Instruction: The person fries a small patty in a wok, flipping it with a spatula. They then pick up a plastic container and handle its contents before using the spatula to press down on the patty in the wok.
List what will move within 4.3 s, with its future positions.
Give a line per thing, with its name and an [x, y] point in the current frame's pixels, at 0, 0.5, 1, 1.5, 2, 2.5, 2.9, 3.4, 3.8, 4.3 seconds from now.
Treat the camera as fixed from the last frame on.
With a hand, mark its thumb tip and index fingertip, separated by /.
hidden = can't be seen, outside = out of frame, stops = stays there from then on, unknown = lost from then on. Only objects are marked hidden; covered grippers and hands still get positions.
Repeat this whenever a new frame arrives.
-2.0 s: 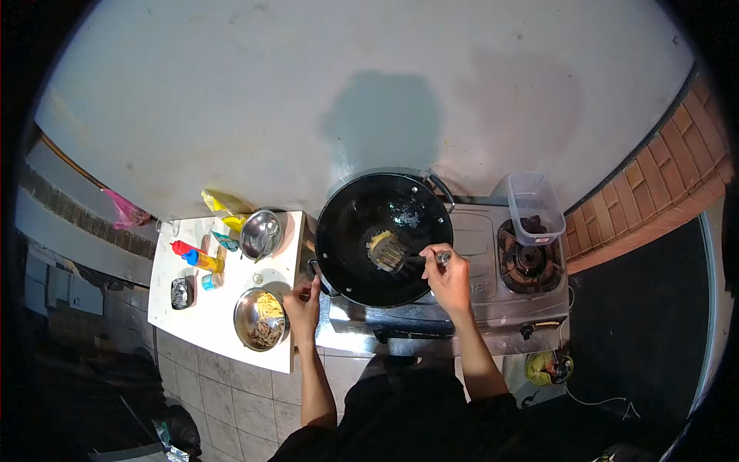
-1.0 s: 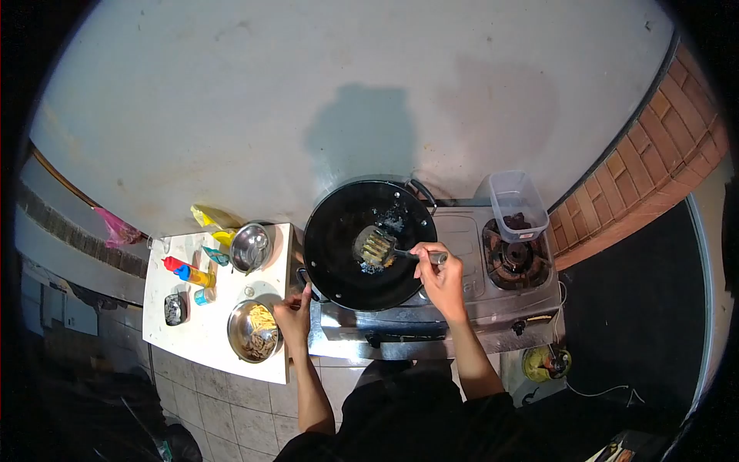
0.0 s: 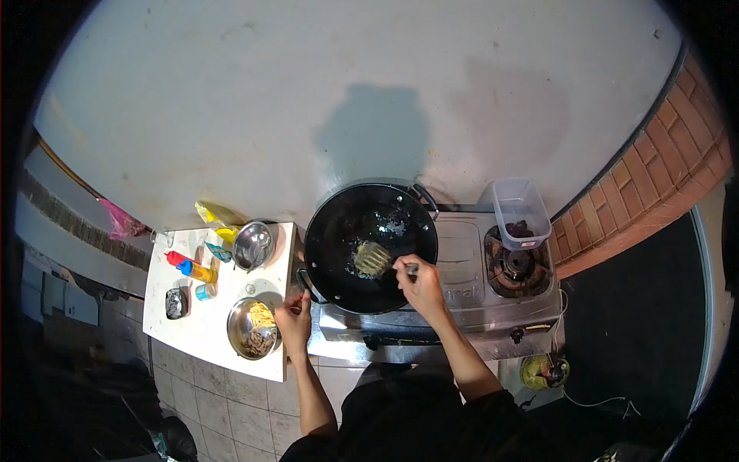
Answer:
right hand: [399, 264]/[400, 265] [396, 264]/[396, 266] [405, 256]/[404, 261] [413, 257]/[411, 261] [408, 257]/[408, 263] [402, 258]/[400, 263] [409, 256]/[409, 259] stops

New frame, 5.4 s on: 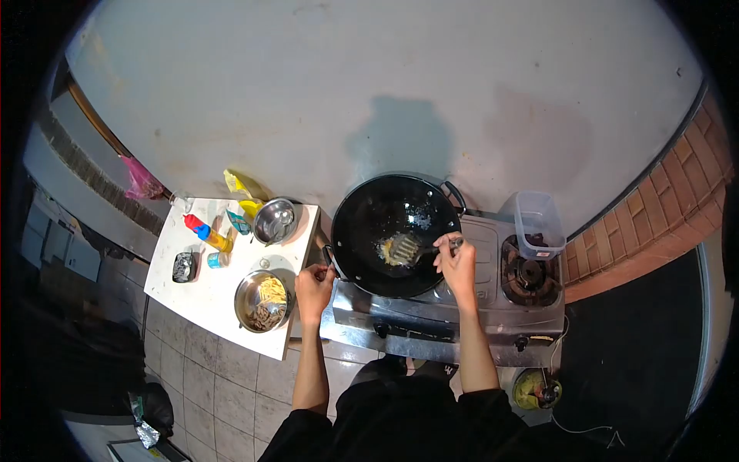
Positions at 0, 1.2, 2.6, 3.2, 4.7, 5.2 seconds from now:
slotted metal spatula: [418, 251] [407, 254] [416, 250] [434, 235] [412, 247] [408, 229]
small golden patty: [396, 249] [396, 249] [396, 249] [396, 249] [382, 240] [377, 227]
right hand: [440, 240]/[438, 246] [429, 248]/[430, 254] [436, 242]/[435, 246] [446, 238]/[447, 237] [429, 224]/[432, 232] [419, 221]/[423, 225]

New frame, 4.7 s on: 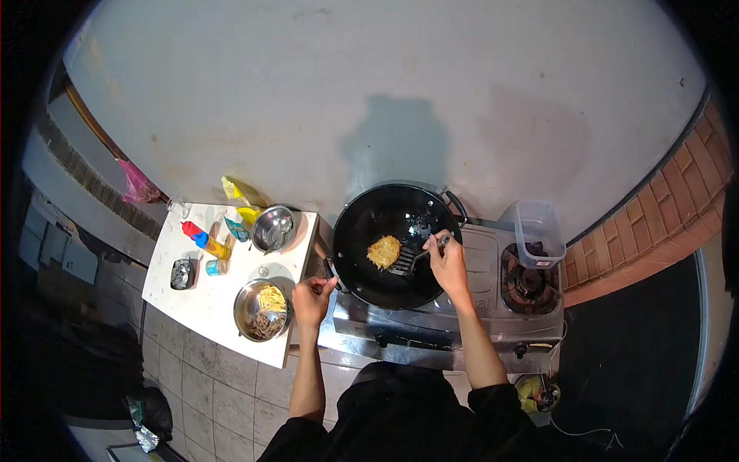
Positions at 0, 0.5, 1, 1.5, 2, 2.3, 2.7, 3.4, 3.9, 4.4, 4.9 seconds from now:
slotted metal spatula: [413, 259] [410, 242] [417, 244] [414, 266] [424, 255] [434, 256] [421, 261] [420, 265] [413, 264] [410, 243] [408, 241]
right hand: [431, 236]/[433, 244] [422, 235]/[426, 239] [429, 233]/[433, 238] [433, 257]/[435, 261] [437, 253]/[440, 255] [438, 241]/[445, 245] [426, 236]/[435, 241] [432, 236]/[436, 244] [433, 234]/[434, 244] [423, 225]/[430, 233] [424, 227]/[429, 232]

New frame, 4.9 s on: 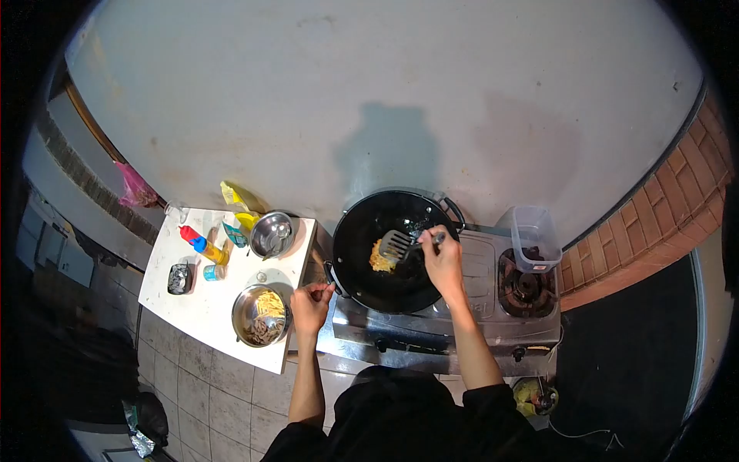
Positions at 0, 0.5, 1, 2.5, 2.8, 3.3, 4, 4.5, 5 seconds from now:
slotted metal spatula: [408, 246] [414, 270] [412, 269] [454, 288] [449, 289] [449, 298] stops
left hand: [332, 287]/[323, 291] [334, 286]/[323, 290] [335, 286]/[326, 290] [334, 284]/[326, 289] [335, 284]/[327, 288] [335, 283]/[328, 287] [353, 277]/[343, 268] [476, 323]/[471, 310] [506, 337]/[501, 326]
right hand: [424, 232]/[428, 237] [436, 263]/[436, 269] [434, 260]/[434, 266] [485, 317]/[476, 311] [480, 319]/[474, 315] [480, 322]/[479, 319] [490, 338]/[490, 332] [560, 256]/[561, 263] [547, 250]/[548, 260]

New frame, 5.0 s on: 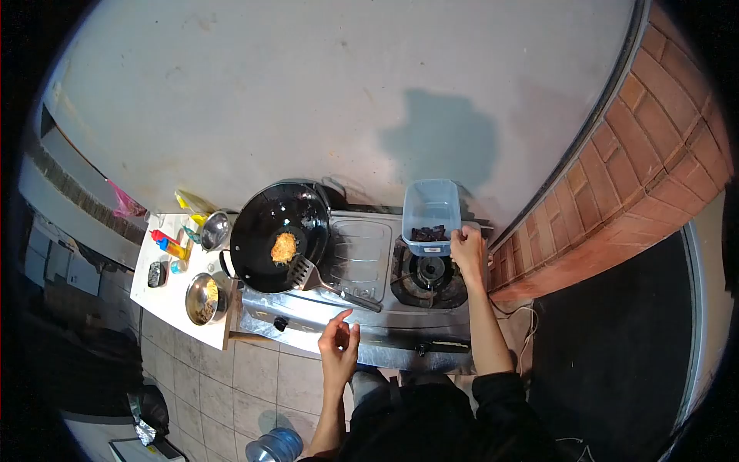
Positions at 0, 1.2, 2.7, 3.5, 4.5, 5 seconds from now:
clear plastic container with dark food: [431, 217] [425, 282] [426, 283] [433, 277] stops
left hand: [358, 328]/[352, 314] [402, 322]/[386, 290] [400, 319]/[391, 299] [404, 301]/[400, 286] [398, 306]/[390, 288] [393, 309]/[384, 289]
right hand: [452, 229]/[458, 242] [461, 300]/[475, 304] [447, 307]/[460, 322] [454, 295]/[457, 310] [454, 287]/[459, 304] [461, 284]/[471, 299]

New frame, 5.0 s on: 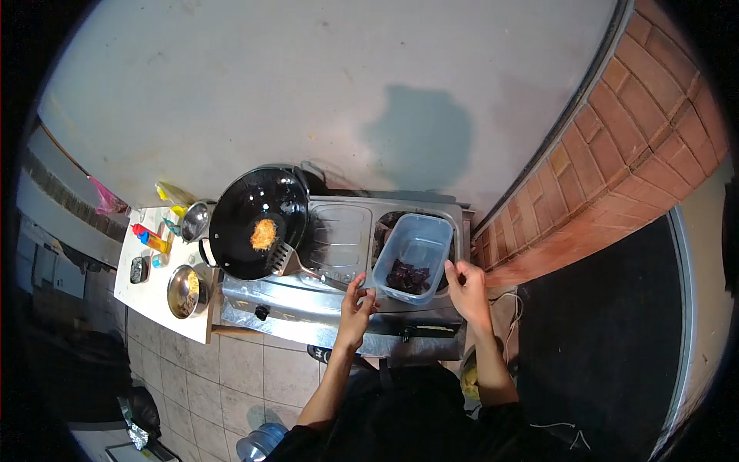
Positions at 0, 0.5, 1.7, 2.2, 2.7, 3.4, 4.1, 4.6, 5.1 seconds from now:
slotted metal spatula: [306, 270] [306, 270] [238, 235] [254, 237] [236, 230] [240, 233] [247, 241] [255, 238] [255, 241]
left hand: [375, 292]/[365, 273] [273, 304]/[272, 295] [209, 257]/[207, 263] stops
right hand: [445, 264]/[456, 280] [336, 302]/[335, 280] [262, 275]/[268, 268] [275, 257]/[280, 253] [257, 253]/[251, 256] [251, 225]/[259, 242] [253, 248]/[260, 255] [262, 243]/[268, 250] [261, 242]/[266, 248]

